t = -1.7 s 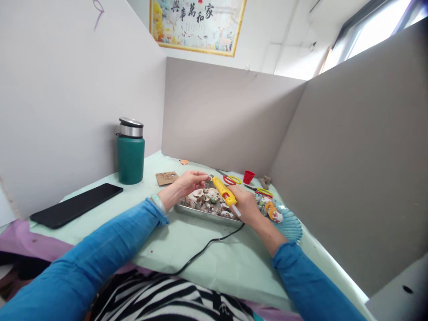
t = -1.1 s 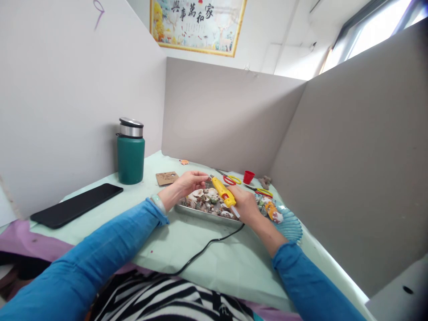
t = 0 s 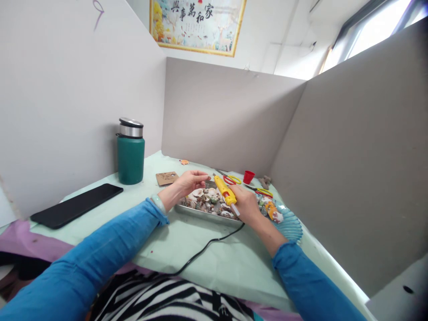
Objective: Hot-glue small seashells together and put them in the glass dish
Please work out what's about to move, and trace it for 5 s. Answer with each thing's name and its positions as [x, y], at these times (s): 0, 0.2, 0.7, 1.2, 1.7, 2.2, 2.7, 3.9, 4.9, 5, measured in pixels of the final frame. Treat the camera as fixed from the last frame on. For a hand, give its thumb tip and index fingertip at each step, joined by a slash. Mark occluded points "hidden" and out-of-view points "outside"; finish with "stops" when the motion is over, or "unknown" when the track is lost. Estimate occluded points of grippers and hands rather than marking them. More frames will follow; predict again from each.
yellow hot glue gun: [225, 191] [224, 192] [224, 192] [223, 193] [223, 193] [225, 191] [225, 191] [225, 191] [205, 202] [198, 204]
left hand: [209, 178]/[208, 176] [209, 178]/[208, 177] [210, 178]/[209, 177] [210, 178]/[209, 177] [209, 178]/[209, 177] [209, 178]/[208, 176] [208, 177]/[208, 176] [209, 177]/[208, 175] [205, 170]/[204, 170] [205, 170]/[205, 170]
right hand: [230, 199]/[227, 194] [229, 199]/[225, 194] [229, 199]/[225, 194] [227, 200]/[224, 193] [227, 200]/[223, 193] [229, 198]/[226, 194] [229, 199]/[226, 194] [231, 199]/[227, 193] [206, 205]/[207, 200] [204, 201]/[202, 202]

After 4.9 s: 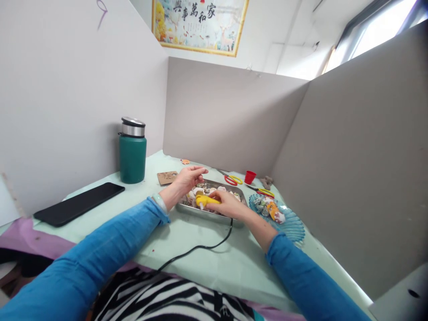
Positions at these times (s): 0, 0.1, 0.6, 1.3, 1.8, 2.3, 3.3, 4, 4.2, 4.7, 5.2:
yellow hot glue gun: [207, 202] [199, 203] [199, 204] [199, 204] [199, 204] [199, 204] [199, 204] [196, 202] [199, 199] [204, 192] [204, 196]
small brownish seashell piece: [207, 171] [208, 171] [211, 176] [213, 179] [216, 181] [215, 182] [216, 181] [211, 175] [210, 171] [205, 167] [210, 170]
left hand: [207, 170]/[206, 170] [207, 170]/[206, 170] [210, 176]/[209, 175] [214, 181]/[211, 180] [215, 183]/[213, 182] [215, 183]/[213, 183] [215, 182]/[212, 181] [210, 175]/[209, 175] [208, 172]/[207, 172] [205, 168]/[203, 169] [207, 171]/[206, 172]
right hand: [207, 205]/[208, 200] [205, 201]/[204, 202] [216, 207]/[213, 206] [223, 183]/[222, 181] [222, 184]/[220, 182] [221, 184]/[218, 183] [221, 184]/[220, 179] [205, 208]/[210, 212] [208, 202]/[214, 209] [213, 194]/[216, 205] [224, 207]/[219, 206]

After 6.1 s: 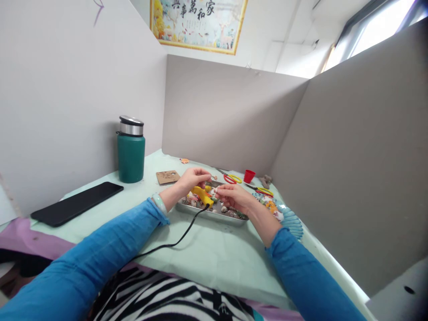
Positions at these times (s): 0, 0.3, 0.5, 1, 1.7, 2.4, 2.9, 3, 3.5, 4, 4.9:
left hand: [212, 178]/[210, 178] [214, 179]/[211, 178] [215, 179]/[211, 178] [218, 183]/[215, 182] stops
right hand: [216, 192]/[218, 193] [217, 187]/[216, 188] [219, 185]/[217, 186] [220, 184]/[219, 185] [220, 184]/[222, 186] [220, 184]/[220, 185] [220, 184]/[220, 185] [220, 184]/[220, 185] [220, 185]/[220, 186] [219, 185]/[220, 184] [219, 184]/[220, 182]

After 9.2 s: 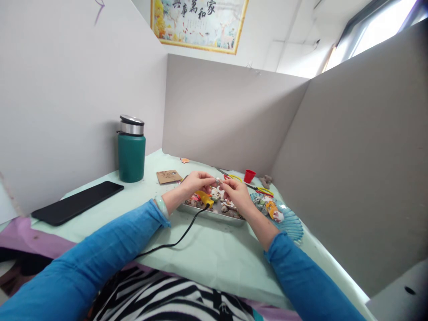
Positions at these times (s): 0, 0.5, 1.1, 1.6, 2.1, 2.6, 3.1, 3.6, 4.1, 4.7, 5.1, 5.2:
yellow hot glue gun: [205, 197] [205, 197] [205, 197] [205, 197] [205, 197] [205, 197] [205, 197] [213, 184] [228, 176] [224, 180] stops
small brownish seashell piece: [218, 180] [218, 181] [218, 182] [218, 182] [219, 182] [215, 180] [213, 177] [204, 164] [207, 170] stops
left hand: [217, 180]/[216, 183] [217, 181]/[215, 183] [217, 182]/[215, 184] [218, 182]/[215, 184] [217, 181]/[215, 183] [214, 178]/[212, 179] [212, 174]/[211, 176] [202, 163]/[201, 164] [205, 168]/[204, 169] stops
right hand: [220, 183]/[220, 188] [224, 184]/[220, 185] [222, 184]/[220, 181] [221, 186]/[218, 183] [224, 182]/[221, 180] [222, 199]/[219, 202] [215, 191]/[216, 196] [217, 190]/[215, 183] [222, 180]/[219, 186] [217, 185]/[218, 197] stops

